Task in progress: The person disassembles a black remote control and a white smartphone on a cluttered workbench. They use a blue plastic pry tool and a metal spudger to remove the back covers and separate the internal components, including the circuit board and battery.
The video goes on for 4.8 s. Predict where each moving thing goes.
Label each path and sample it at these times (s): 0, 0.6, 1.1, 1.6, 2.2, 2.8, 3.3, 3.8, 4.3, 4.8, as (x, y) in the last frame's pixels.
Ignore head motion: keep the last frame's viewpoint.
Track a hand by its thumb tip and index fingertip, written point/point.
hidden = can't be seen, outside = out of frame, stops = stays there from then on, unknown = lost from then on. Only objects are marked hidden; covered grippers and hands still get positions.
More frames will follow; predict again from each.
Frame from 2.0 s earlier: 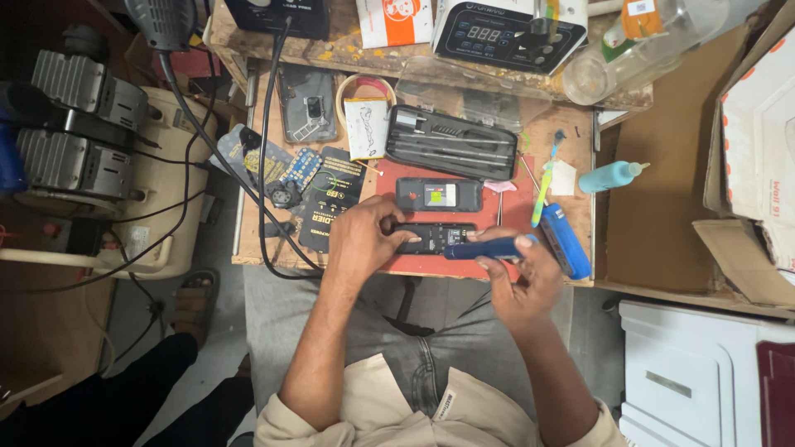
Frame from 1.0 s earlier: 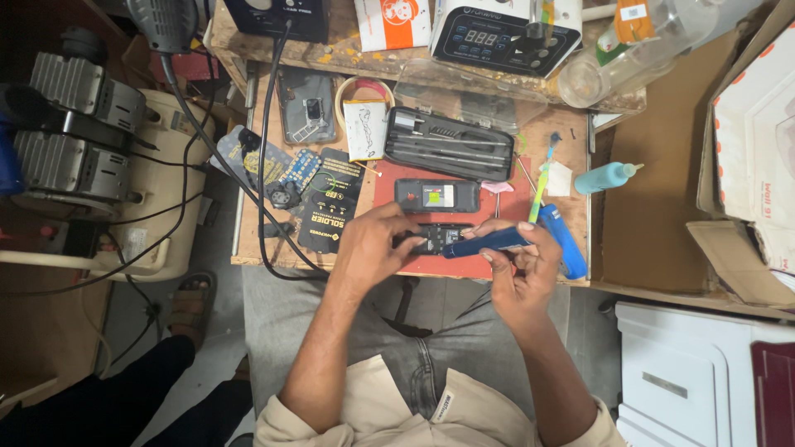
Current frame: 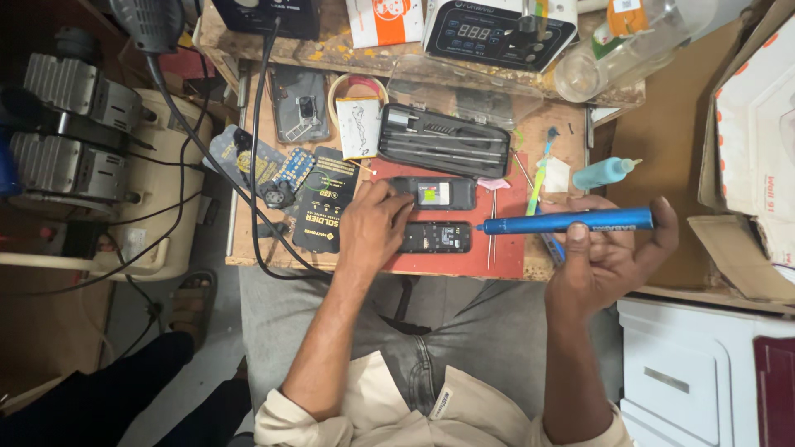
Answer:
blue pen-shaped electric screwdriver: (566, 222) (515, 206) (496, 201) (475, 216) (475, 214) (486, 209) (513, 184) (502, 186) (459, 200) (435, 216)
left hand: (409, 209)/(411, 198) (404, 234)/(381, 219) (410, 249)/(392, 222) (411, 250)/(395, 222) (410, 248)/(394, 220) (403, 264)/(400, 218) (426, 223)/(418, 196) (413, 204)/(413, 188) (413, 253)/(399, 217) (411, 256)/(396, 223)
right hand: (576, 220)/(655, 208) (517, 205)/(575, 177) (495, 200)/(541, 165) (472, 220)/(506, 195) (476, 216)/(492, 193) (484, 211)/(515, 187) (520, 177)/(583, 149) (507, 183)/(568, 157) (461, 203)/(497, 165) (435, 222)/(454, 200)

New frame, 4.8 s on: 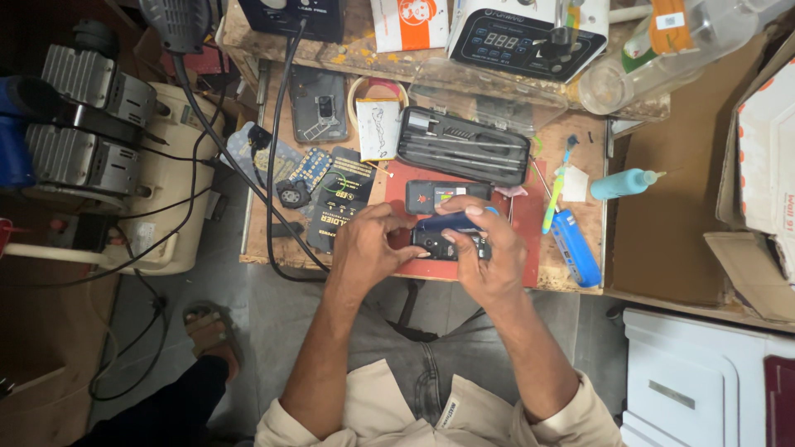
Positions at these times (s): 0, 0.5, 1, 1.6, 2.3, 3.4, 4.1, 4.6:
black phone body: (447, 245) (446, 243) (446, 243) (447, 244) (452, 244) (444, 243) (414, 227) (415, 230)
blue pen-shaped electric screwdriver: (453, 221) (455, 219) (456, 218) (457, 218) (605, 197) (548, 237) stops
left hand: (422, 258)/(407, 225) (421, 256)/(409, 223) (421, 256)/(407, 224) (421, 256)/(407, 223) (421, 261)/(414, 217) (414, 248)/(407, 223) (427, 238)/(397, 171) (429, 239)/(402, 172)
right hand: (451, 227)/(474, 206) (451, 222)/(469, 201) (453, 219)/(476, 195) (454, 221)/(477, 195) (593, 191)/(672, 162) (483, 255)/(493, 213) (438, 274)/(434, 244) (437, 280)/(429, 246)

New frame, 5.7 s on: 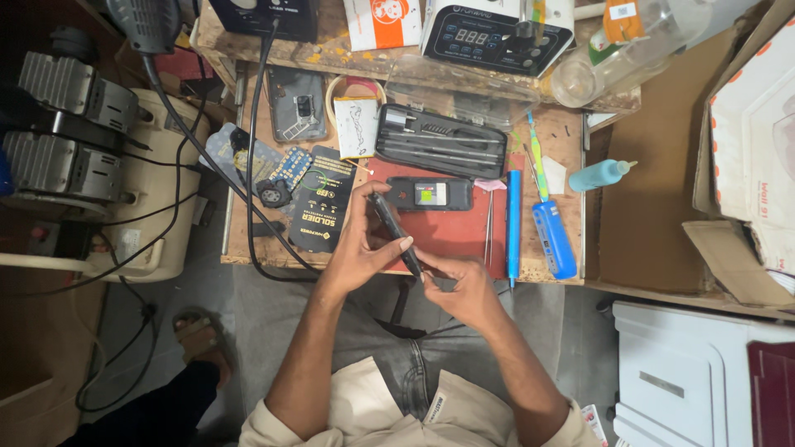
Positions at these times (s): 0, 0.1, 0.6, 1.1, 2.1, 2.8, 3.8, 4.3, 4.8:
black phone body: (396, 233) (396, 233) (394, 233) (396, 232) (393, 233) (406, 221) (397, 220) stops
left hand: (409, 243)/(386, 189) (408, 244)/(388, 193) (407, 243)/(387, 199) (410, 246)/(390, 191) (398, 243)/(376, 193) (426, 255)/(369, 174) (418, 256)/(362, 176) (419, 250)/(361, 175) (419, 248)/(361, 174)
right hand: (426, 281)/(417, 247) (424, 281)/(416, 249) (422, 276)/(414, 247) (425, 269)/(422, 246) (423, 270)/(418, 248) (435, 259)/(432, 235) (423, 262)/(420, 238) stops

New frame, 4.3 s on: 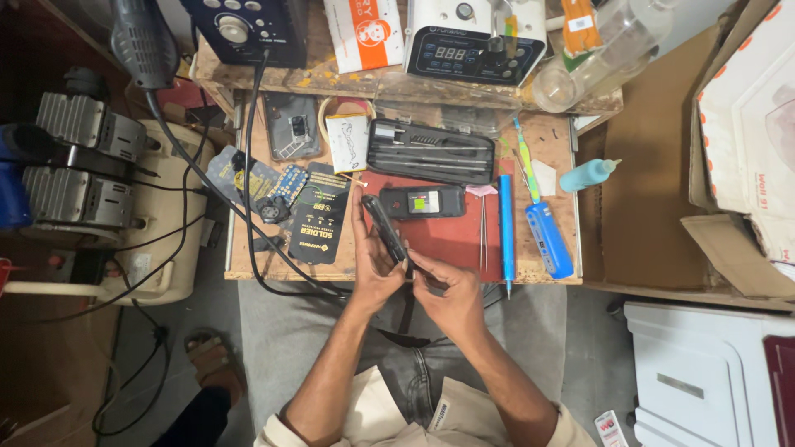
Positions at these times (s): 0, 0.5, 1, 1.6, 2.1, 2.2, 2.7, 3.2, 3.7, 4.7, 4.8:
black phone body: (385, 231) (385, 231) (377, 233) (388, 243) (390, 242) (391, 241) (390, 244) (387, 244) (385, 245) (379, 246) (377, 245)
blue pen-shaped electric screwdriver: (507, 231) (507, 231) (527, 221) stops
black tool case with clear lid: (431, 151) (431, 151) (431, 151) (431, 151) (423, 169) (422, 169) (426, 170) (472, 86) (432, 132) (426, 133) (426, 133)
blue rectangular device with white label: (549, 240) (549, 240) (553, 223) (563, 234) (571, 245) stops
small thin metal pry tool: hidden hidden hidden hidden hidden hidden hidden (462, 188) (462, 188) (398, 233) (394, 233)
left hand: (412, 261)/(353, 193) (412, 259)/(353, 192) (387, 254)/(352, 193) (398, 263)/(372, 199) (396, 263)/(373, 198) (397, 263)/(373, 199) (397, 265)/(375, 202) (394, 269)/(377, 204) (397, 267)/(365, 201) (405, 262)/(359, 223) (404, 262)/(357, 223)
right hand: (416, 277)/(413, 249) (416, 274)/(413, 252) (520, 239)/(538, 218) (541, 220)/(550, 201) (441, 180)/(459, 104) (439, 186)/(457, 117) (445, 201)/(444, 148) (484, 154)/(506, 84) (460, 177)/(469, 154) (410, 237)/(411, 228) (404, 237)/(407, 230)

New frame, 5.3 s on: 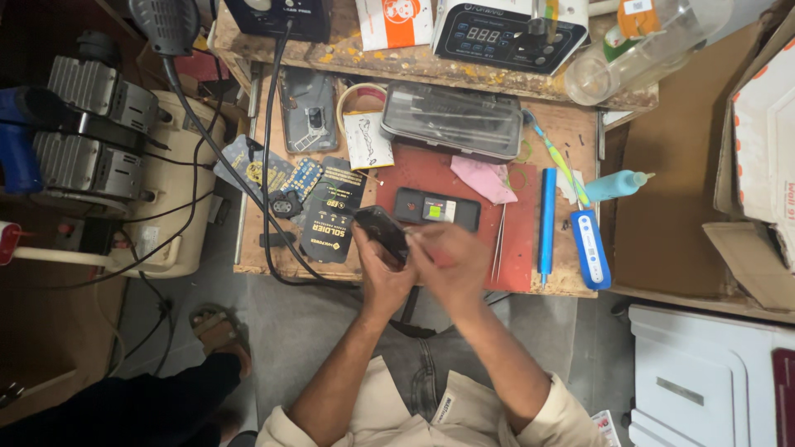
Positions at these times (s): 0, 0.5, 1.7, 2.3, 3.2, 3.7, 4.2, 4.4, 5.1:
black phone body: (383, 236) (385, 245) (413, 241) (415, 242) (424, 256) stops
small thin metal pry tool: (412, 236) (412, 247) (440, 231) (436, 236) (460, 252) (457, 251) (451, 253) (448, 258) (448, 263)
left hand: (415, 249)/(372, 218) (421, 253)/(376, 218) (420, 249)/(407, 219) (419, 253)/(408, 222) (407, 266)/(409, 247) (412, 265)/(410, 247) (412, 266)/(410, 248) (409, 264)/(409, 247) (405, 271)/(407, 250)
right hand: (413, 241)/(420, 238) (418, 243)/(423, 241) (447, 236)/(454, 221) (437, 244)/(445, 251) (466, 252)/(471, 243) (462, 254)/(466, 244) (455, 256)/(458, 250) (454, 262)/(461, 266) (455, 264)/(456, 258)

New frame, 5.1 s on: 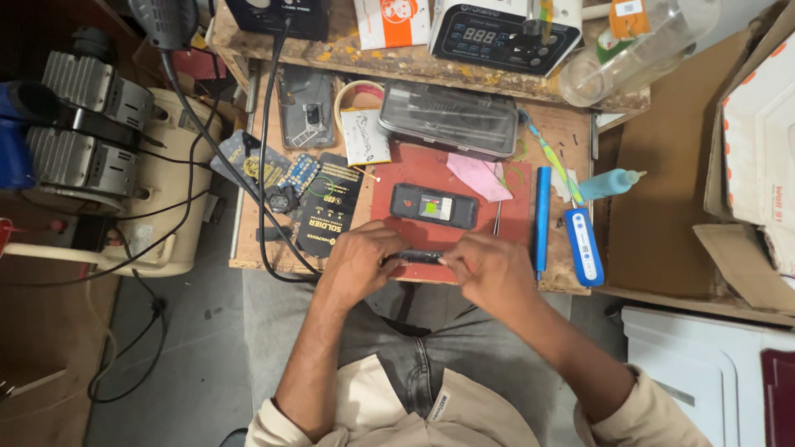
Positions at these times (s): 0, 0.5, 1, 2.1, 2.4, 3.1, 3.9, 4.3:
black phone body: (417, 257) (416, 253) (411, 252) (406, 238) (402, 244) (394, 239) (402, 248) (412, 251)
small thin metal pry tool: (442, 260) hidden hidden (428, 239) (424, 239) (414, 236) (442, 249) (434, 252)
left hand: (400, 268)/(402, 247) (399, 260)/(397, 242) (401, 261)/(399, 243) (415, 238)/(397, 212) (420, 242)/(392, 220) (419, 240)/(392, 221) (421, 253)/(403, 236) (426, 259)/(414, 235)
right hand: (449, 261)/(451, 255) (449, 248)/(443, 243) (429, 247)/(427, 239) (435, 248)/(438, 242) (436, 243)/(438, 238) (419, 240)/(422, 232) (452, 256)/(456, 251) (442, 254)/(445, 245)

